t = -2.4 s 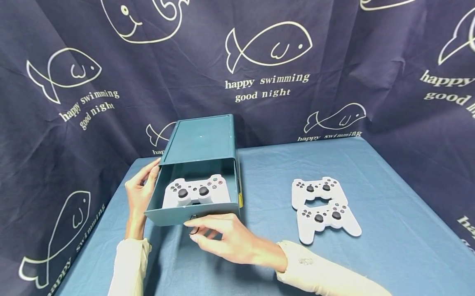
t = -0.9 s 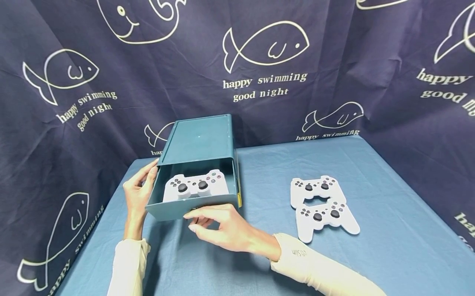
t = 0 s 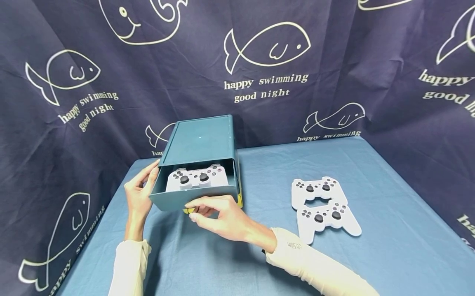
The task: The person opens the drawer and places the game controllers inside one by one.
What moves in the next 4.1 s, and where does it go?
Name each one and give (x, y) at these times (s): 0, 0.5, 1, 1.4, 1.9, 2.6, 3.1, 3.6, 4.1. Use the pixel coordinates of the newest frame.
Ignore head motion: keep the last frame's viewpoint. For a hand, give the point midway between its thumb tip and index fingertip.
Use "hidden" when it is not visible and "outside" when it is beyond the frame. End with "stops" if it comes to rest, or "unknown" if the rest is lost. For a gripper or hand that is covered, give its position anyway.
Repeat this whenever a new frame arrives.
teal plastic drawer: (195, 197) (195, 190) (196, 186) (196, 184) (197, 181) (197, 179) (197, 177) (198, 174) (198, 173)
right hand: (193, 215) (193, 208) (193, 203) (193, 200) (193, 196) (194, 193) (195, 191) (195, 188) (196, 185)

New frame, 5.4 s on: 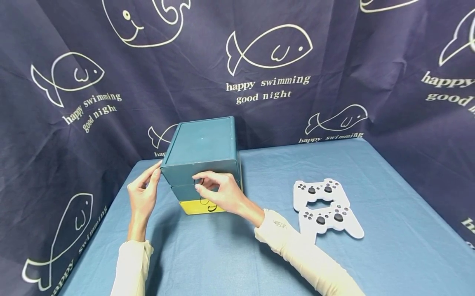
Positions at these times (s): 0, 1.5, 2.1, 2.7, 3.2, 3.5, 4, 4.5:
teal plastic drawer: (190, 193) (190, 193) (206, 191) (206, 190) (207, 190) (207, 190) (206, 194) (206, 198)
right hand: (198, 185) (210, 204) (206, 203) (204, 201) (204, 202) (203, 202) (203, 205) (203, 209)

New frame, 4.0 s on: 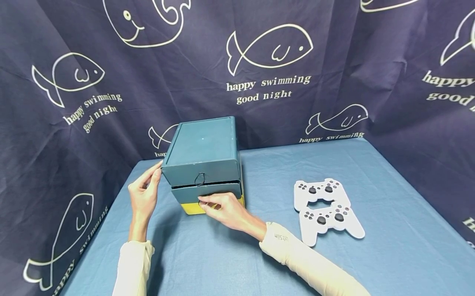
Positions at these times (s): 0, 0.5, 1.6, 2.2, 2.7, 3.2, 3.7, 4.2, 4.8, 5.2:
teal plastic drawer: (206, 193) (206, 198) (206, 204) (206, 207) (205, 210) (205, 212) (205, 214) (205, 216) (204, 220) (204, 221)
right hand: (204, 205) (203, 209) (204, 218) (203, 223) (204, 229) (203, 234) (203, 240) (202, 245) (202, 253) (201, 255)

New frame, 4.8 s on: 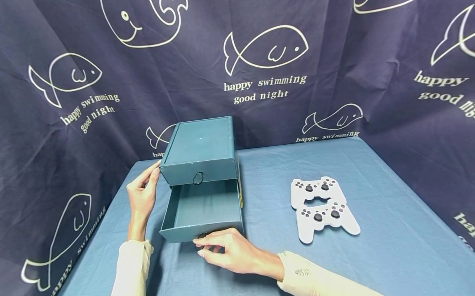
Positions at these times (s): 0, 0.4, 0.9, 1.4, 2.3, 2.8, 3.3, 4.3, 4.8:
right hand: (201, 250) (200, 252) (201, 254) (202, 256) (243, 247) (286, 213) (320, 192) (343, 182) (344, 184)

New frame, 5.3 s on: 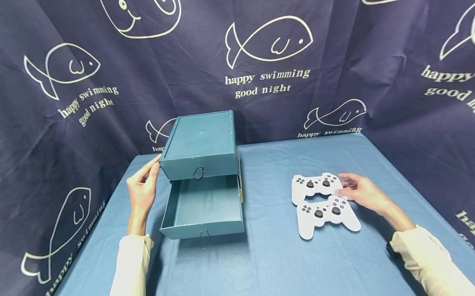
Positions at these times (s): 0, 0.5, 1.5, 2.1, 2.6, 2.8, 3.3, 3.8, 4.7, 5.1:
white game controller: (318, 184) (318, 184) (318, 183) (318, 182) (317, 181) (317, 181) (319, 175) (320, 173) (305, 183) (295, 184)
right hand: (341, 184) (340, 186) (339, 186) (338, 184) (338, 182) (339, 181) (340, 178) (342, 176) (327, 185) (318, 187)

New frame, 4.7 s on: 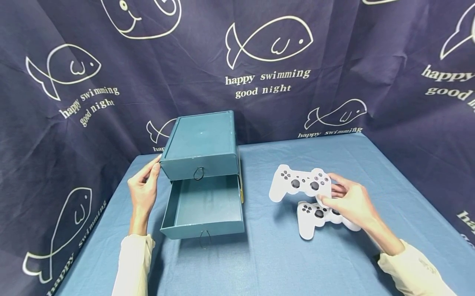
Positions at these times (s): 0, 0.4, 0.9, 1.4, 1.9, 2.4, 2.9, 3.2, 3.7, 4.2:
white game controller: (305, 183) (296, 184) (284, 184) (265, 186) (247, 189) (234, 188) (226, 189) (224, 189) (216, 192) (212, 193)
right hand: (327, 185) (318, 187) (307, 186) (289, 186) (272, 189) (261, 187) (252, 189) (250, 189) (243, 195) (239, 193)

